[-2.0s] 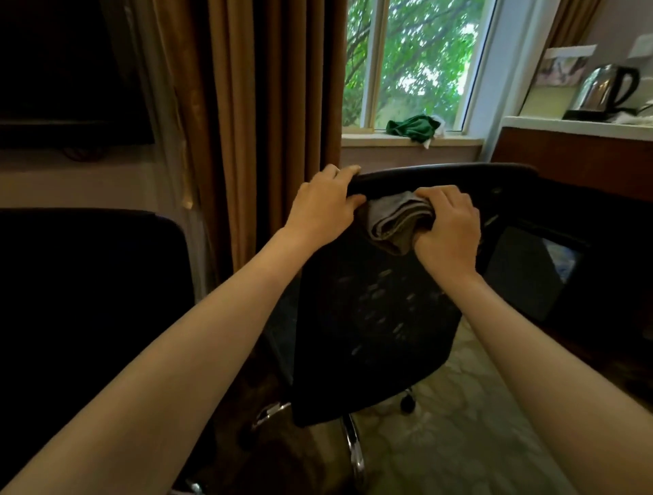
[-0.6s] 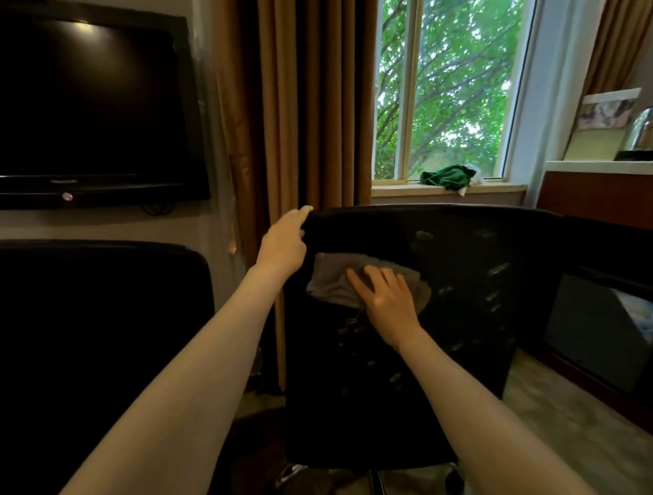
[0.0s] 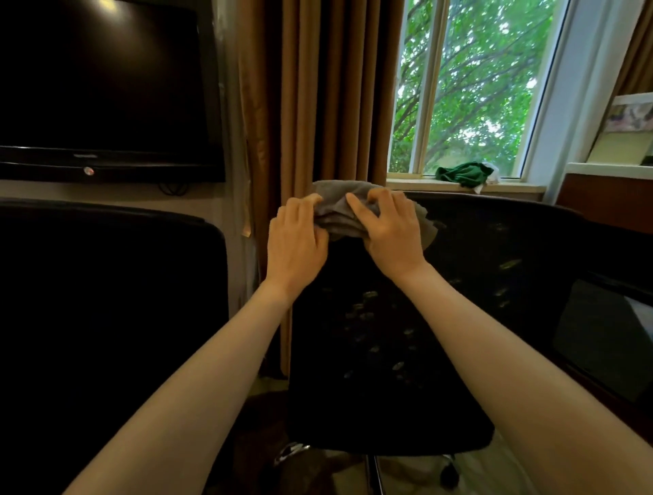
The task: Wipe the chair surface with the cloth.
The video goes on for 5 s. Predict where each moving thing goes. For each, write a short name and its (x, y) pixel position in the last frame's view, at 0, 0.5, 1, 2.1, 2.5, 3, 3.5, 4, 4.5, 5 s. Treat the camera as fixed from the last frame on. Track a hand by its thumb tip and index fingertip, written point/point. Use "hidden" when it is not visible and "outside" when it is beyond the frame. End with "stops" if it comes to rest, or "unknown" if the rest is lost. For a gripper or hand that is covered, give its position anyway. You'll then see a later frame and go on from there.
gray cleaning cloth: (365, 212) (349, 268) (342, 316) (411, 265) (411, 288) (478, 224) (458, 295) (507, 276) (524, 280) (482, 342)
left hand: (319, 223)/(317, 198) (317, 282)/(308, 252) (315, 322)/(311, 300) (382, 282)/(383, 262) (377, 309)/(385, 277) (421, 252)/(439, 221) (404, 327)/(430, 294) (457, 295)/(482, 273) (471, 298)/(500, 281) (438, 361)/(460, 348)
right hand: (363, 214)/(356, 190) (342, 275)/(330, 254) (336, 327)/(320, 300) (412, 275)/(397, 254) (413, 300)/(394, 280) (471, 231)/(460, 213) (462, 312)/(450, 285) (516, 293)/(507, 264) (517, 295)/(530, 268) (481, 363)/(481, 334)

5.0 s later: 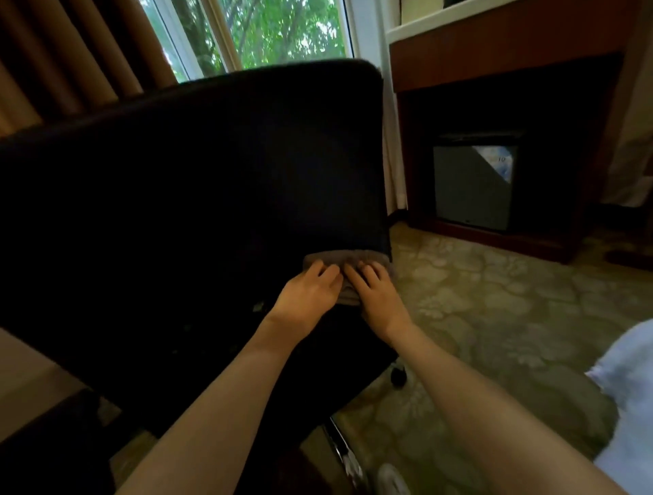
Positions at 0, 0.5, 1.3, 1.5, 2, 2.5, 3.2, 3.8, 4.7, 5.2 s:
gray cleaning cloth: (348, 274) (371, 268) (381, 315) (381, 317) (346, 226) (333, 285) (307, 279) (279, 286) (244, 329) (212, 321)
left hand: (310, 322)/(328, 294) (356, 288)/(371, 269) (365, 317)/(376, 306) (365, 318)/(377, 305) (324, 259)/(332, 247) (298, 342)/(313, 316) (288, 313)/(294, 292) (244, 345)/(254, 310) (213, 374)/(219, 342) (182, 369)/(178, 341)
right hand: (358, 294)/(346, 263) (388, 292)/(377, 257) (387, 331)/(378, 313) (393, 334)/(378, 308) (367, 256)/(360, 216) (354, 311)/(341, 280) (339, 291)/(322, 257) (297, 304)/(283, 276) (284, 352)/(254, 324) (234, 334)/(213, 316)

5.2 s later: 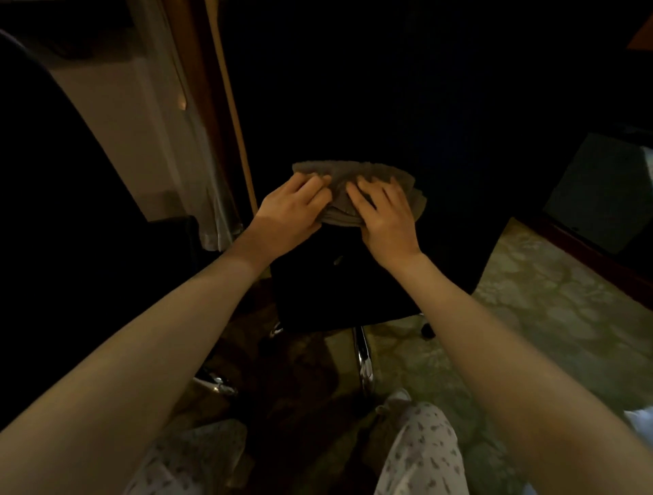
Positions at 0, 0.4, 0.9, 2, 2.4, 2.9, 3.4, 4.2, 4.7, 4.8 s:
gray cleaning cloth: (355, 192) (348, 261) (322, 254) (327, 293) (321, 283) (380, 245) (373, 288) (460, 242) (372, 306) (355, 316)
left hand: (317, 219)/(327, 195) (309, 290)/(324, 260) (289, 279)/(295, 254) (294, 313)/(309, 295) (291, 303)/(301, 286) (336, 281)/(354, 255) (349, 299)/(368, 281) (433, 251)/(450, 242) (352, 311)/(370, 300) (316, 340)/(342, 312)
right hand: (367, 211)/(353, 189) (369, 289)/(348, 259) (341, 276)/(319, 242) (334, 300)/(332, 294) (331, 299)/(321, 280) (392, 259)/(378, 238) (386, 305)/(377, 294) (466, 265)/(461, 244) (389, 316)/(380, 306) (370, 324)/(362, 314)

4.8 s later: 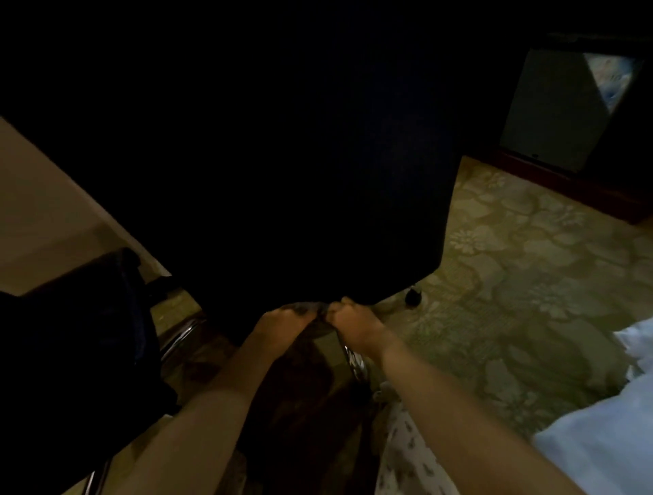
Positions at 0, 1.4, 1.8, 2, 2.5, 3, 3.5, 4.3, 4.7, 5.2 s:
gray cleaning cloth: (316, 315) (414, 288) (375, 300) (349, 310) (210, 359) (253, 333) (318, 266) (452, 196) (569, 25) outside
left hand: (278, 355)/(302, 315) (288, 317)/(300, 298) (215, 309)/(209, 285) (210, 312)/(219, 297) (181, 327)/(202, 302) (197, 309)/(216, 283) (217, 286)/(239, 242) (402, 173)/(411, 156) outside outside
right hand: (334, 320)/(324, 310) (406, 308)/(414, 291) (360, 320)/(366, 315) (337, 326)/(345, 318) (197, 368)/(197, 359) (260, 338)/(245, 333) (328, 275)/(321, 252) (467, 193)/(463, 180) (603, 1)/(588, 12) outside

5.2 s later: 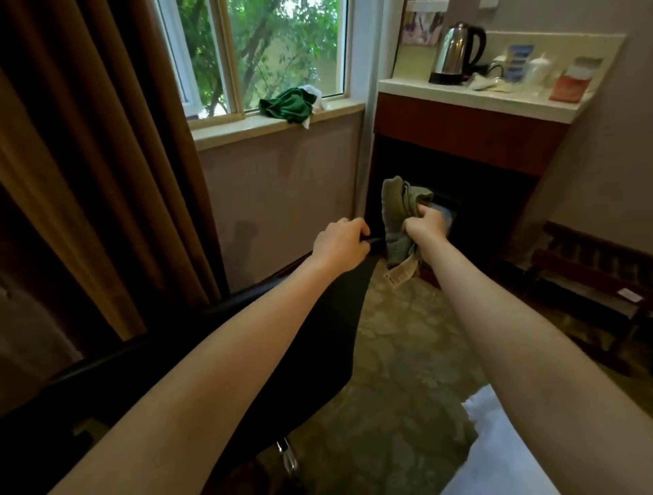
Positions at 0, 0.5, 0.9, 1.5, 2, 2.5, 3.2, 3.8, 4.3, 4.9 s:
gray cleaning cloth: (400, 219) (335, 217) (354, 236) (335, 240) (317, 251) (293, 252) (239, 290) (226, 301) (279, 281) (318, 264)
black swivel office chair: (270, 362) (270, 362) (270, 362) (270, 362) (299, 333) (302, 327) (287, 341) (288, 342) (281, 337) (282, 322)
left hand: (368, 243)/(368, 231) (366, 236)/(370, 236) (352, 236)/(363, 233) (321, 226)/(325, 224) (297, 243)/(289, 233) (297, 262)/(278, 265) (290, 274)/(277, 264) (295, 274)/(284, 266) (302, 263)/(298, 254) (339, 256)/(328, 254)
right hand: (408, 222)/(412, 202) (349, 219)/(328, 213) (329, 241)/(322, 245) (326, 247)/(316, 248) (303, 262)/(298, 266) (294, 248)/(281, 252) (231, 280)/(229, 289) (225, 287)/(200, 296) (271, 269)/(262, 279) (325, 261)/(303, 263)

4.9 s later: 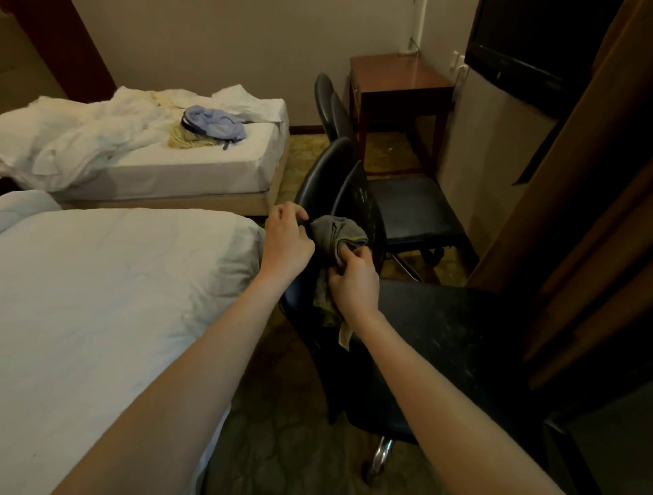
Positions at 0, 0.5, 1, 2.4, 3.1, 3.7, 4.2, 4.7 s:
gray cleaning cloth: (334, 255) (338, 292) (366, 323) (343, 363) (336, 366) (328, 300) (345, 279) (355, 303)
left hand: (297, 227)/(303, 216) (296, 243)/(307, 230) (304, 262)/(318, 243) (301, 276)/(319, 259) (298, 280)/(319, 263) (295, 281)/(311, 256) (303, 299)/(313, 290) (311, 271)/(318, 244)
right hand: (333, 265)/(340, 239) (324, 308)/(314, 282) (375, 317)/(371, 297) (324, 399)/(326, 369) (328, 373)/(331, 351) (325, 306)/(339, 278) (349, 278)/(358, 257) (357, 298)/(363, 286)

